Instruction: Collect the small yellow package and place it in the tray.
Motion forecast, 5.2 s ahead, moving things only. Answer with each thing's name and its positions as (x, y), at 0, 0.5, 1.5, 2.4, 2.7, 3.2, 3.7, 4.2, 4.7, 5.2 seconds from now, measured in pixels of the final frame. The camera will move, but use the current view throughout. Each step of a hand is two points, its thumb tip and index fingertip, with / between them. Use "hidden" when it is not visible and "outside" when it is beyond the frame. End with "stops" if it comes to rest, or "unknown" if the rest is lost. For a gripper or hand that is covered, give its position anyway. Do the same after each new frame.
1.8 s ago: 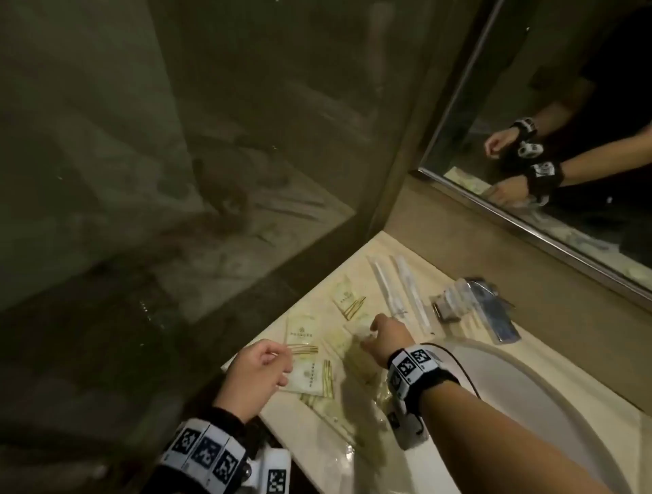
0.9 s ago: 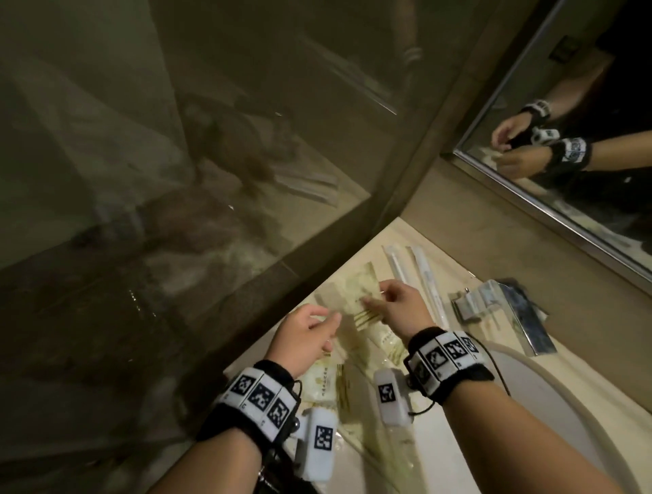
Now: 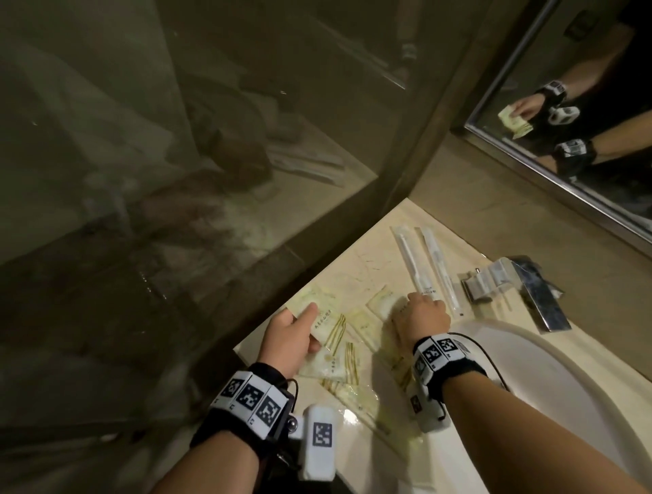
small yellow sachet: (321, 318) (327, 318) (266, 324) (261, 315) (291, 300) (257, 312) (225, 317) (289, 298) hidden hidden
small yellow sachet: (386, 307) (376, 325) (291, 350) (283, 345) hidden hidden hidden hidden hidden hidden
small yellow sachet: hidden hidden (317, 309) (326, 301) (328, 336) (300, 343) (267, 352) (320, 333) hidden hidden
small yellow sachet: (332, 363) (332, 363) (332, 363) (332, 363) (332, 363) (332, 363) (322, 362) (367, 346) (398, 357) (483, 398)
left hand: (320, 302)/(319, 317) (321, 306)/(323, 320) (286, 331)/(280, 323) (281, 314)/(270, 316) (297, 297)/(300, 307) (286, 325)/(273, 316) (256, 337)/(240, 328) (317, 311)/(286, 298) (398, 325)/(357, 298) (477, 376)/(470, 354)
right hand: (404, 308)/(409, 302) (374, 320)/(387, 316) (325, 307)/(339, 304) (328, 295)/(332, 295) (333, 332)/(347, 327) (333, 324)/(341, 320) (323, 363)/(325, 346) (372, 326)/(372, 324) (401, 340)/(416, 327) (492, 388)/(498, 373)

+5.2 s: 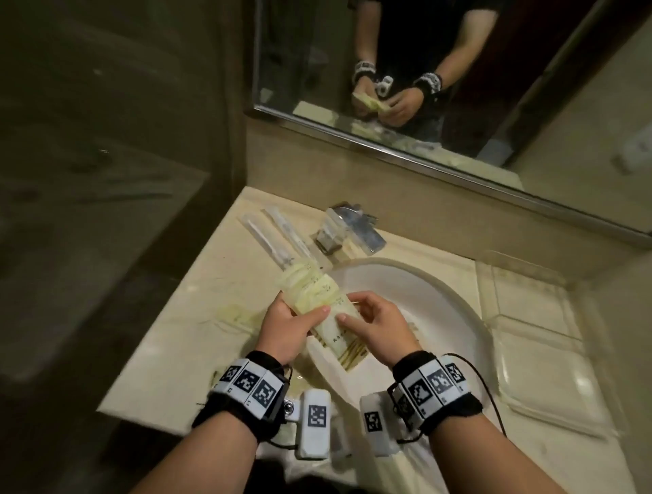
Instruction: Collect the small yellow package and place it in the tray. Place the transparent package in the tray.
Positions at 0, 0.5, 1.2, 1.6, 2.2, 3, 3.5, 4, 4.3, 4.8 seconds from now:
small yellow sachet: (334, 326) (503, 371) (541, 361) (518, 351) (535, 345) stops
transparent packet with dark item and tube: hidden hidden hidden hidden hidden (502, 479) (429, 458) (432, 437) (399, 442) (263, 421)
left hand: (327, 311)/(321, 297) (502, 367)/(492, 347) (512, 364)/(499, 356) (507, 365)/(494, 357) (521, 370)/(506, 361) (496, 368)/(484, 360) (419, 386)/(397, 355) (385, 400)/(366, 381) (386, 428)/(381, 423) (240, 389)/(243, 406)
right hand: (333, 315)/(340, 301) (512, 366)/(511, 351) (555, 361)/(552, 352) (540, 350)/(531, 343) (531, 370)/(525, 370) (532, 371)/(529, 364) (426, 470)/(426, 420) (430, 446)/(440, 440) (389, 454)/(394, 434) (315, 383)/(318, 365)

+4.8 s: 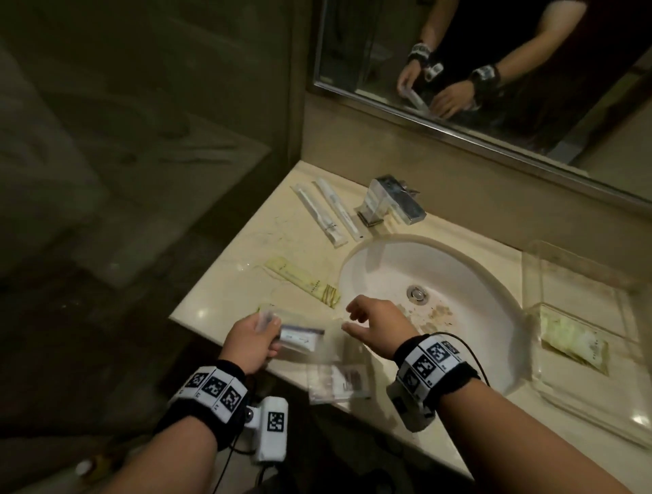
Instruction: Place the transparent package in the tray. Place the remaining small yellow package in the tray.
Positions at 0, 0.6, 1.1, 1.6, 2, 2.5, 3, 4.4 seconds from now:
transparent packet with dark item and tube: (295, 335) (253, 335) (294, 319) (431, 338) (549, 363) (610, 375) (594, 381) hidden
transparent packet with white label: (339, 382) (326, 381) (327, 384) (452, 347) (543, 374) (601, 385) (597, 398) (621, 401)
left hand: (278, 316)/(279, 331) (236, 312)/(237, 321) (279, 292)/(278, 297) (410, 318)/(405, 317) (539, 353)/(521, 341) (599, 371)/(580, 352) (571, 368)/(565, 343) (519, 324)/(506, 308)
right hand: (342, 322)/(347, 310) (338, 395)/(340, 364) (348, 388)/(346, 365) (457, 368)/(468, 341) (555, 384)/(560, 368) (632, 394)/(631, 379) (651, 409)/(630, 394) (529, 300)/(523, 287)

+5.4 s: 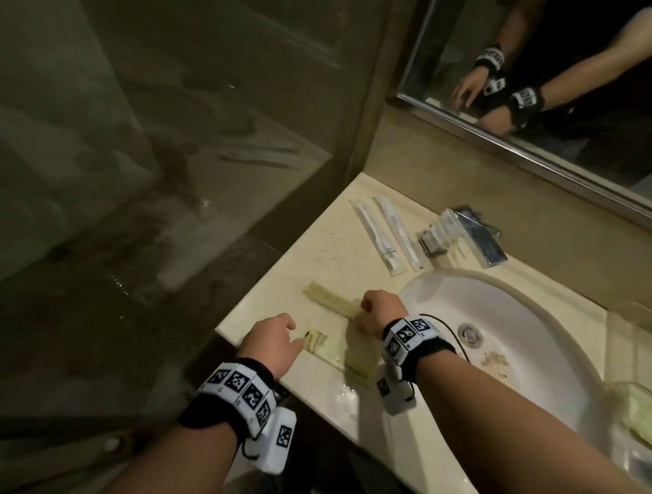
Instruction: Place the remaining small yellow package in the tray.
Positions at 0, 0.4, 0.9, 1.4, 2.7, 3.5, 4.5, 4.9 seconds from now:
long yellow packet: (338, 304) (343, 335) (368, 328) (570, 393) outside outside outside hidden
long yellow packet: (339, 354) (335, 356) (357, 341) (536, 393) (632, 461) (628, 463) outside outside
left hand: (301, 335)/(292, 324) (308, 334)/(300, 320) (353, 312)/(312, 299) (559, 381)/(551, 391) outside/(639, 445) outside/(637, 449) outside outside
right hand: (364, 314)/(363, 311) (365, 360)/(367, 354) (381, 357)/(389, 354) (569, 423)/(587, 390) outside outside outside outside

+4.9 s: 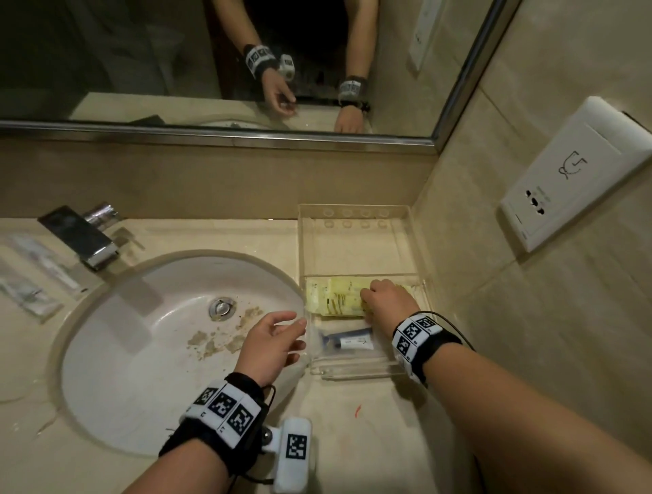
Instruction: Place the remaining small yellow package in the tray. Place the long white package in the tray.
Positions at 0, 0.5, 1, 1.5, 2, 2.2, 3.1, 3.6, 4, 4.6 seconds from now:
long white wrapped toothbrush: (25, 293) (25, 293) (25, 293) (25, 293) (15, 279) (14, 289) (230, 342) (321, 329) (296, 330) (307, 344)
long white wrapped toothbrush: (46, 263) (46, 263) (46, 263) (46, 263) (36, 262) (41, 273) (240, 328) (326, 318) (350, 321) (342, 325)
left hand: (304, 319)/(299, 313) (285, 311)/(281, 307) (57, 342)/(65, 338) outside outside outside (243, 358)/(244, 355) (324, 322)/(323, 325) (293, 315)/(293, 323) (292, 336)/(278, 321)
right hand: (374, 311)/(370, 303) (342, 304)/(350, 287) (116, 328)/(134, 308) (5, 316)/(31, 288) (51, 291)/(52, 278) (39, 305)/(53, 298) (230, 374)/(241, 369) (342, 333)/(343, 331) (383, 318)/(379, 320) (371, 322)/(368, 316)

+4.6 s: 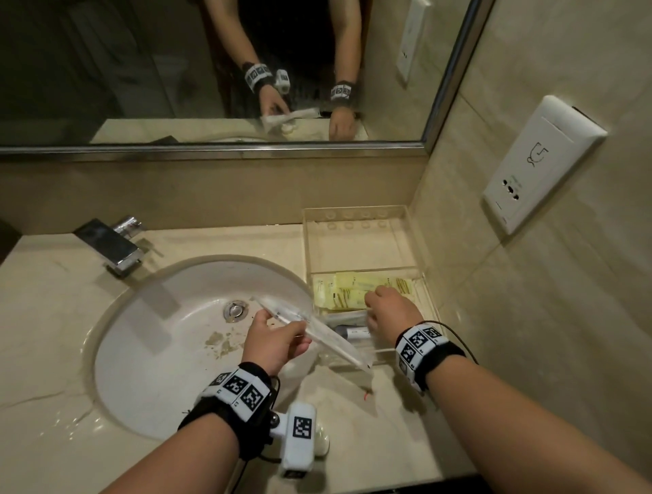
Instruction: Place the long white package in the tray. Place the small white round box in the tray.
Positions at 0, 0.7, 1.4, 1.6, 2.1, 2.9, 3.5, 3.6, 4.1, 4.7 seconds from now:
long white wrapped toothbrush: (316, 333) (335, 317) (362, 330) (362, 329) (366, 329) (355, 333) stops
small white round box: (294, 426) (294, 426) (294, 426) (294, 426) (294, 426) (294, 426) (295, 423) (296, 422) (353, 334) (405, 296)
left hand: (302, 326)/(289, 313) (333, 322)/(331, 317) (347, 336)/(346, 324) (349, 345)/(342, 341) (352, 336)/(346, 335) (267, 384)/(267, 376) (266, 399)/(267, 392) (271, 397)/(271, 391) (298, 375)/(296, 370) (301, 350)/(299, 348)
right hand: (375, 313)/(372, 307) (353, 336)/(357, 323) (379, 339)/(372, 322) (387, 319)/(384, 305) (374, 332)/(379, 316) (297, 431)/(320, 406) (289, 427)/(314, 403) (289, 425)/(314, 405) (341, 336)/(365, 329) (395, 303)/(416, 298)

